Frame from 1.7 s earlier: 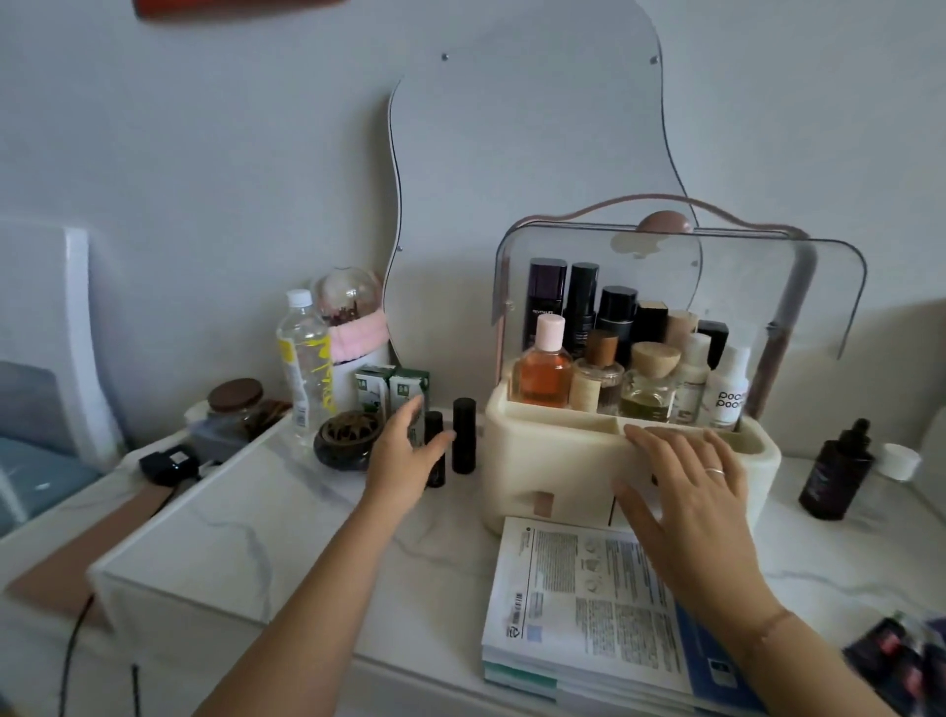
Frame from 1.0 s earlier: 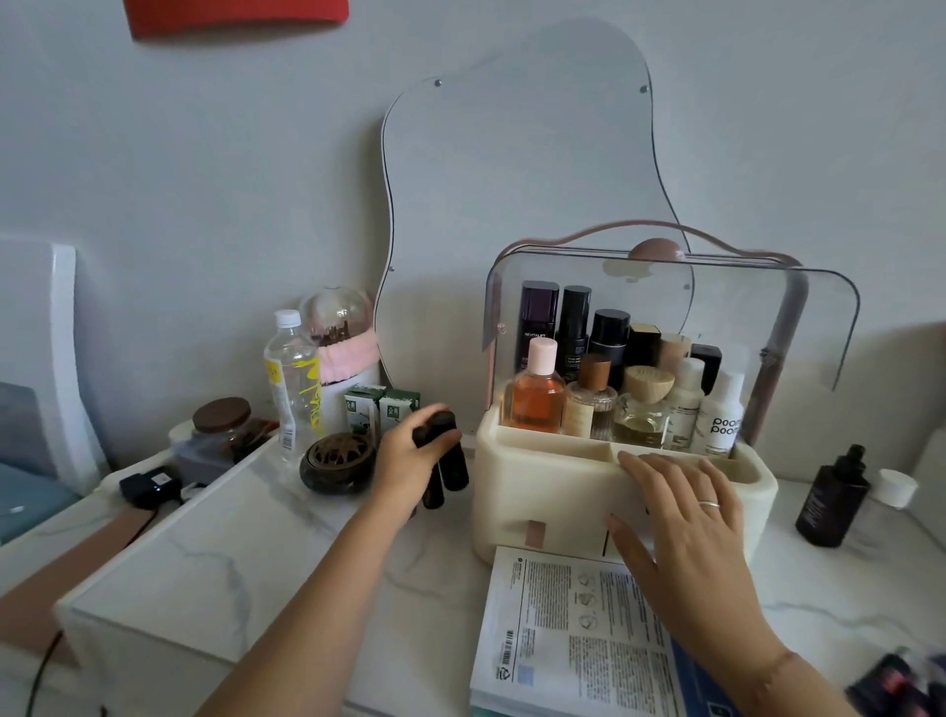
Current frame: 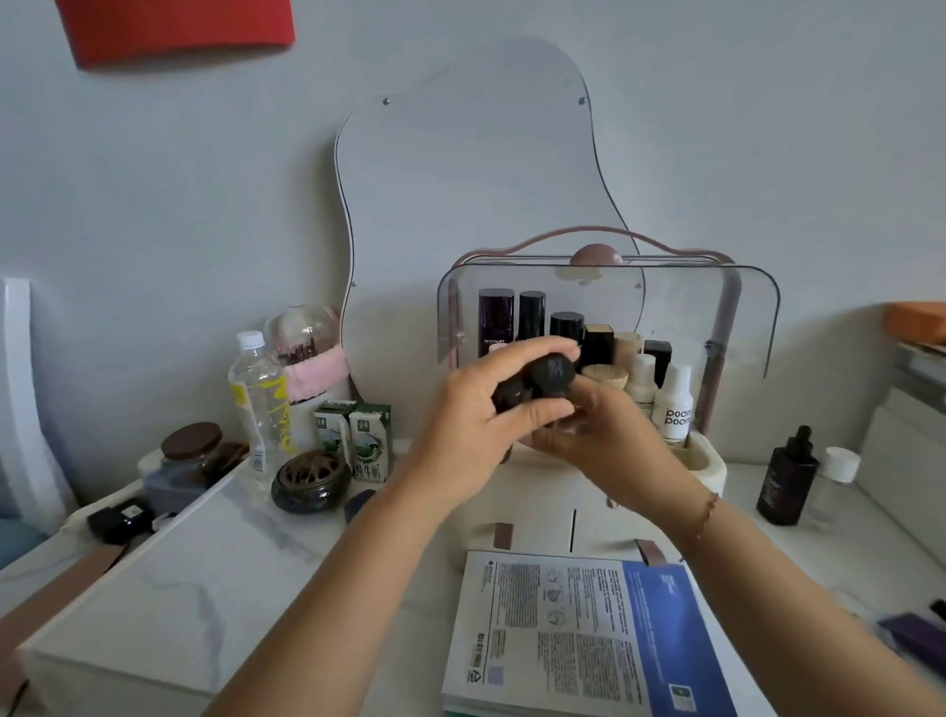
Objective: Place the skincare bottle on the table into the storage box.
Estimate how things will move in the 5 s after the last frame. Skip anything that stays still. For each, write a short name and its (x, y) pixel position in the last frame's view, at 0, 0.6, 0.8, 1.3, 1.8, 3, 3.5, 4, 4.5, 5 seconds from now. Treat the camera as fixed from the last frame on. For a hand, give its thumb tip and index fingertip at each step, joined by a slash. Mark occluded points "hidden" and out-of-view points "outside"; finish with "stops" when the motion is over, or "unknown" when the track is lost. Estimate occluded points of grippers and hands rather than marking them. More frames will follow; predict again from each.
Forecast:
slim black bottle: (510, 393) (474, 417) stops
thicker black bottle: (550, 375) (532, 413) (532, 413) (521, 420) stops
small dark purple jar: (359, 506) (359, 506) (359, 506) (359, 506) (379, 512) (582, 429) (545, 432) (539, 442) stops
left hand: (567, 407)/(576, 344) (510, 390)/(512, 366) (515, 399)/(503, 361) (399, 497)/(385, 461) (399, 523)/(387, 480) (482, 421)/(462, 388) (475, 412)/(477, 386) (459, 431)/(438, 399) (589, 512)/(577, 460) (589, 482)/(580, 451)
right hand: (517, 430)/(512, 392) (514, 433)/(523, 408) (516, 436)/(523, 413) (568, 558)/(562, 523) (566, 613)/(554, 575) (574, 448)/(573, 402) (541, 443)/(545, 432) (637, 426)/(624, 402) (783, 472)/(822, 452) (772, 481)/(784, 466)

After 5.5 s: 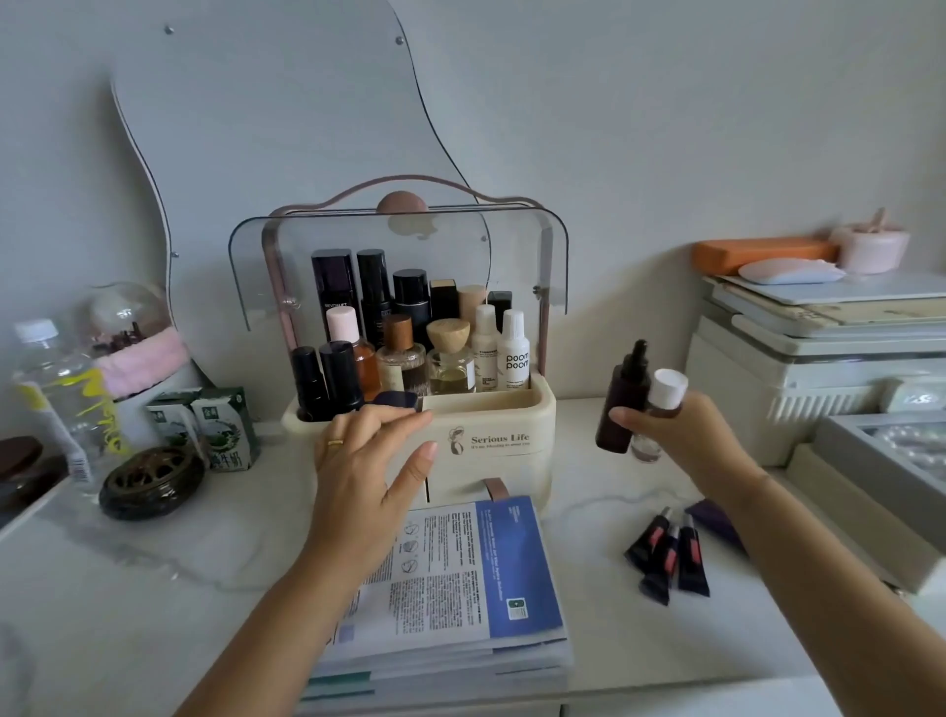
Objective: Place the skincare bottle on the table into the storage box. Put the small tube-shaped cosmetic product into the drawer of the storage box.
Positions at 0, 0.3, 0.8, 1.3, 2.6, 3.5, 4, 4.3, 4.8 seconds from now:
dark dropper bottle: (622, 402) (517, 378) (461, 351) (457, 368) stops
clear bottle with white cap: (658, 414) (570, 385) (501, 348) (517, 366) stops
bunch of small black tubes with pink labels: (667, 556) (667, 556) (667, 556) (667, 556) (667, 556) (667, 556) (667, 556) (648, 541) (624, 532)
small cream drawer with pink tab: (328, 490) (328, 490) hidden hidden (363, 488) (331, 574) stops
left hand: (430, 438)/(427, 407) (532, 443)/(522, 366) (487, 372)/(471, 327) (477, 383)/(459, 340) (349, 490)/(348, 502) (318, 666)/(331, 646) outside/(482, 708) (591, 684)/(553, 602) (572, 663)/(546, 608)
right hand: (612, 415)/(627, 408) (501, 422)/(516, 392) (454, 361)/(464, 337) (476, 386)/(490, 361) (405, 602)/(402, 545) (412, 614)/(415, 562) (605, 549)/(631, 504) (615, 540)/(643, 514) (602, 538)/(649, 520)

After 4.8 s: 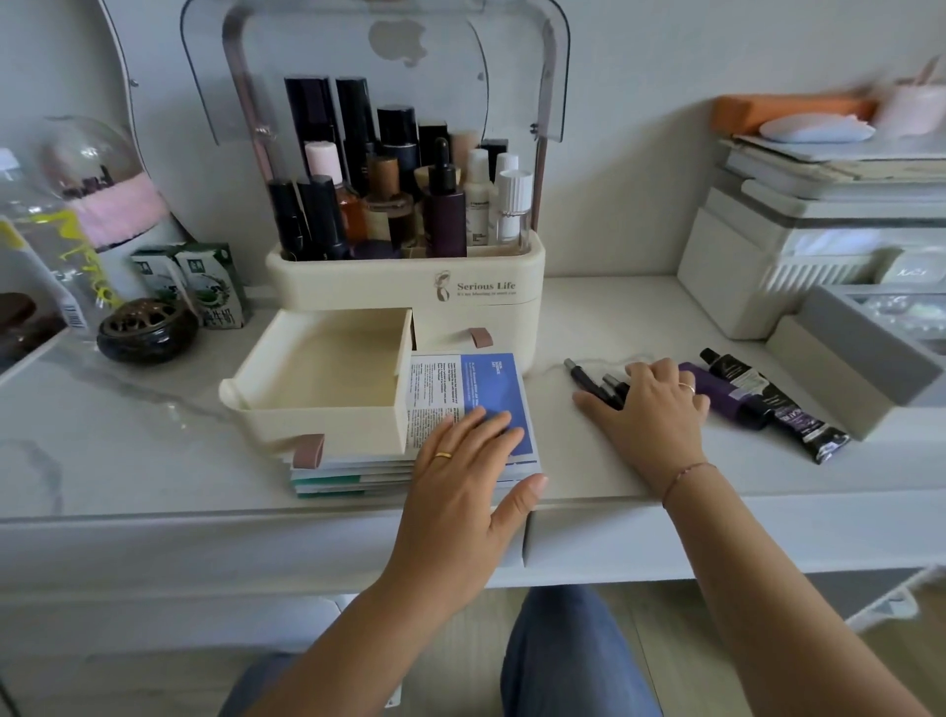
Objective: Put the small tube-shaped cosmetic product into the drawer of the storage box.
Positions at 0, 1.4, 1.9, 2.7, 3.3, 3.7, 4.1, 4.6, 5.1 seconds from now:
bunch of small black tubes with pink labels: (602, 387) (333, 347) (330, 380) hidden hidden hidden hidden hidden hidden
small cream drawer with pink tab: (321, 387) (316, 392) (319, 395) (347, 336) stops
small cream drawer with pink tab: (475, 328) (475, 328) (475, 328) (475, 328) (475, 328) (468, 329) (472, 329) (478, 375) (483, 380)
left hand: (538, 469)/(520, 436) (322, 419)/(243, 333) (293, 419)/(276, 374) (316, 335)/(286, 311) (331, 337)/(300, 319) (326, 338)/(308, 320) (441, 428)/(428, 385) (426, 443)/(359, 330) (427, 387)/(426, 326)
right hand: (579, 391)/(627, 379) (320, 356)/(332, 340) (374, 424)/(404, 346) (408, 329)/(415, 348) (421, 318)/(419, 345) (468, 329)/(484, 356) (467, 333)/(479, 355) (477, 425)/(481, 448) (660, 372)/(666, 371)

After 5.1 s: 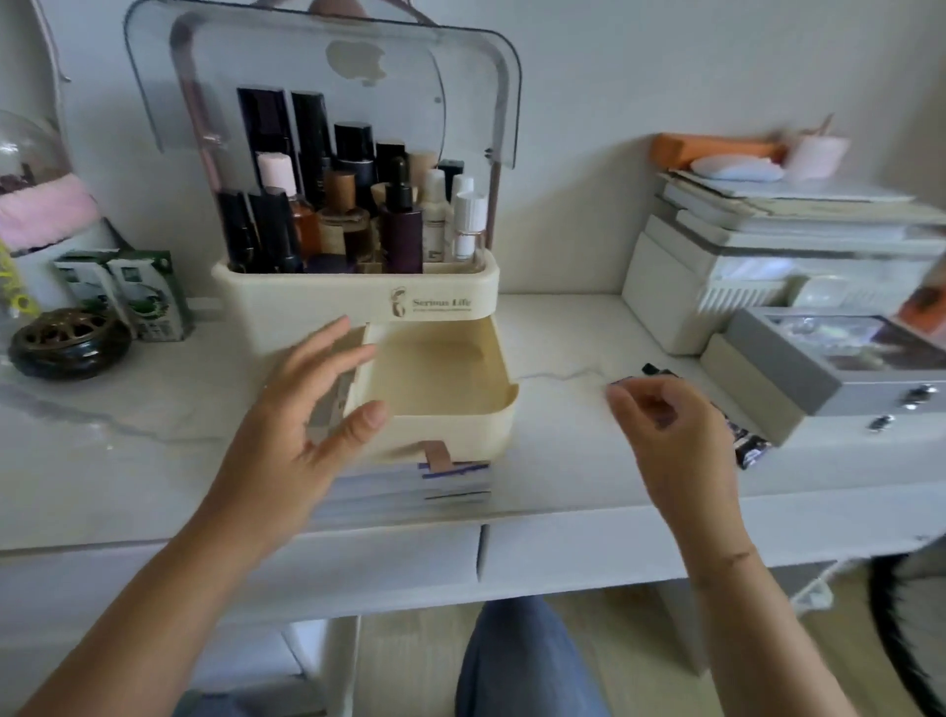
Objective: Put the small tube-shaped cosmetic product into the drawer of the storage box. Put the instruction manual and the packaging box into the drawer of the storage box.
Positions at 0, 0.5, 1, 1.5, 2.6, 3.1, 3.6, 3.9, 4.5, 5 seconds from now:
small cream drawer with pink tab: (432, 396) (432, 396) (432, 396) (432, 396) (432, 396) (432, 396) (434, 372) (433, 345) stops
purple cosmetic tube: (649, 403) (650, 400) (495, 340) (403, 387) (403, 387) (403, 387) (403, 387) hidden hidden hidden
black patterned cream tube: (739, 439) (739, 439) (739, 439) (739, 439) (479, 352) (437, 372) (433, 348) hidden hidden hidden
blue and white printed packets: (384, 476) (384, 476) (384, 476) (384, 476) (384, 476) (384, 476) (384, 476) (384, 476) (362, 417) (149, 434)
white packets with teal oval: (327, 502) (327, 502) (327, 502) (327, 502) (327, 502) (327, 502) (327, 502) (327, 502) (369, 497) (154, 512)
left hand: (382, 403)/(382, 341) (428, 387)/(438, 362) (413, 398)/(374, 322) (424, 406)/(413, 341) (433, 408)/(423, 364) (411, 423)/(379, 342) (374, 397)/(363, 353) (360, 352)/(346, 363) (285, 414)/(266, 399) (84, 450)/(91, 414)
right hand: (606, 387)/(611, 385) (642, 415)/(674, 386) (501, 351)/(501, 319) (472, 345)/(476, 329) (483, 340)/(473, 325) (444, 360)/(435, 361) (474, 386)/(495, 332) (463, 342)/(502, 320) (465, 407)/(464, 398) (270, 446)/(266, 389)

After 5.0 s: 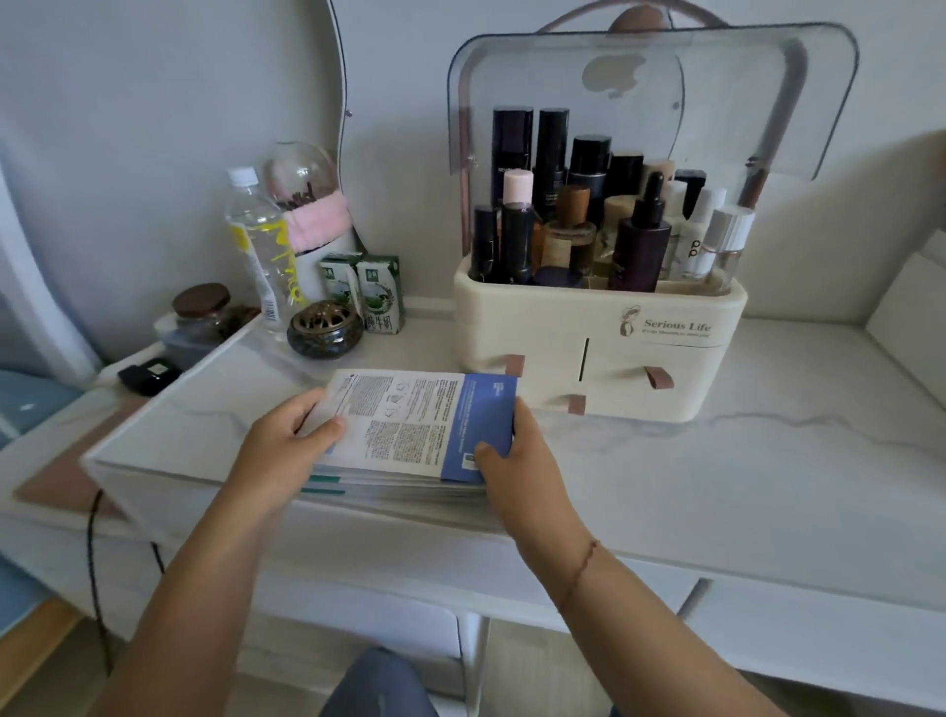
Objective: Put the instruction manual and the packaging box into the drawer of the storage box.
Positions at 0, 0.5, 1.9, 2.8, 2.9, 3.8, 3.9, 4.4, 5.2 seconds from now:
blue and white printed packets: (409, 423) (339, 398) (354, 401) (322, 391) (321, 386) (311, 364) (311, 340) (570, 424) (577, 418)
white packets with teal oval: (387, 486) (332, 457) (335, 437) stops
wide cream drawer with pink tab: (579, 399) (579, 399) (590, 449) (582, 465) stops
left hand: (341, 422)/(347, 393) (277, 401)/(258, 373) (356, 394)/(356, 372) (256, 403)/(251, 373) (261, 401)/(247, 364) (251, 381)/(243, 343) (242, 349)/(234, 311) (470, 410)/(481, 406) (511, 423)/(521, 434)
right hand: (486, 447)/(485, 392) (419, 413)/(447, 383) (575, 509)/(572, 543) (400, 393)/(412, 341) (406, 388)/(414, 317) (380, 364)/(376, 336) (395, 339)/(389, 310) (652, 416)/(651, 416) (656, 423)/(645, 417)

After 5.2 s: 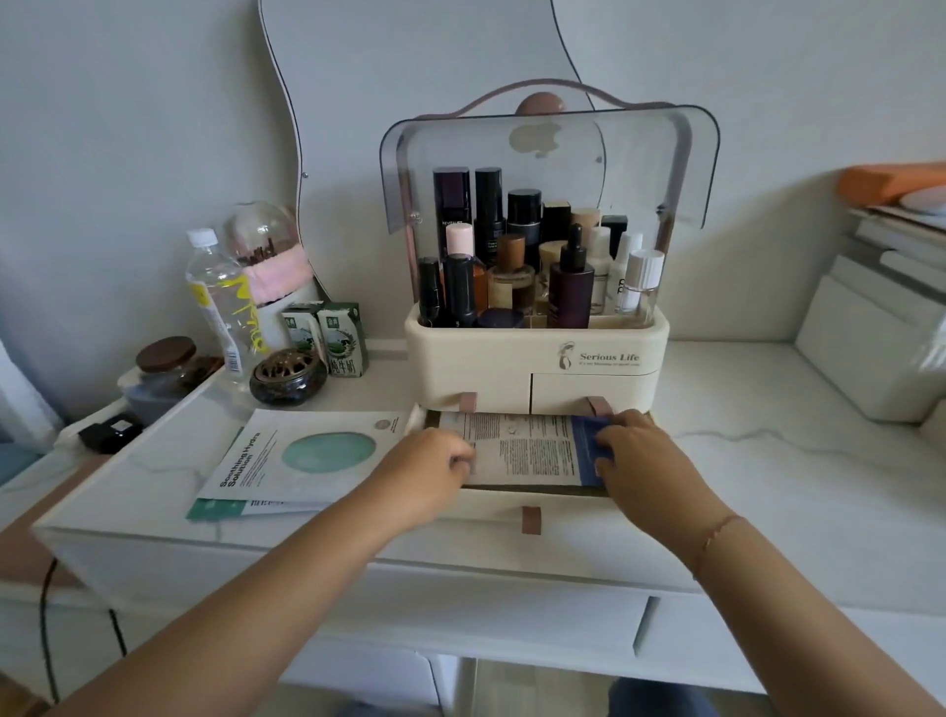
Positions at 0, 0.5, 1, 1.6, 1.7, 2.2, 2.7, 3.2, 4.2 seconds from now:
white packets with teal oval: (310, 457) (306, 458) (273, 497) (225, 482) (225, 451) (238, 438) (523, 453) (537, 448) (531, 435)
wide cream drawer with pink tab: (532, 500) (532, 500) (532, 500) (532, 500) (532, 500) (532, 500) (532, 500) (532, 500) (532, 467)
left hand: (466, 458)/(478, 468) (229, 428)/(220, 424) (160, 515)/(168, 522) (134, 493)/(139, 470) (138, 461)/(133, 436) (168, 450)/(167, 426) (437, 446)/(453, 441) (462, 425)/(442, 428) (464, 468)/(430, 416)
right hand: (602, 448)/(594, 443) (333, 430)/(340, 402) (283, 461)/(296, 439) (276, 446)/(307, 404) (298, 423)/(303, 384) (322, 425)/(317, 406) (612, 439)/(605, 420) (626, 432)/(616, 426) (598, 476)/(626, 422)

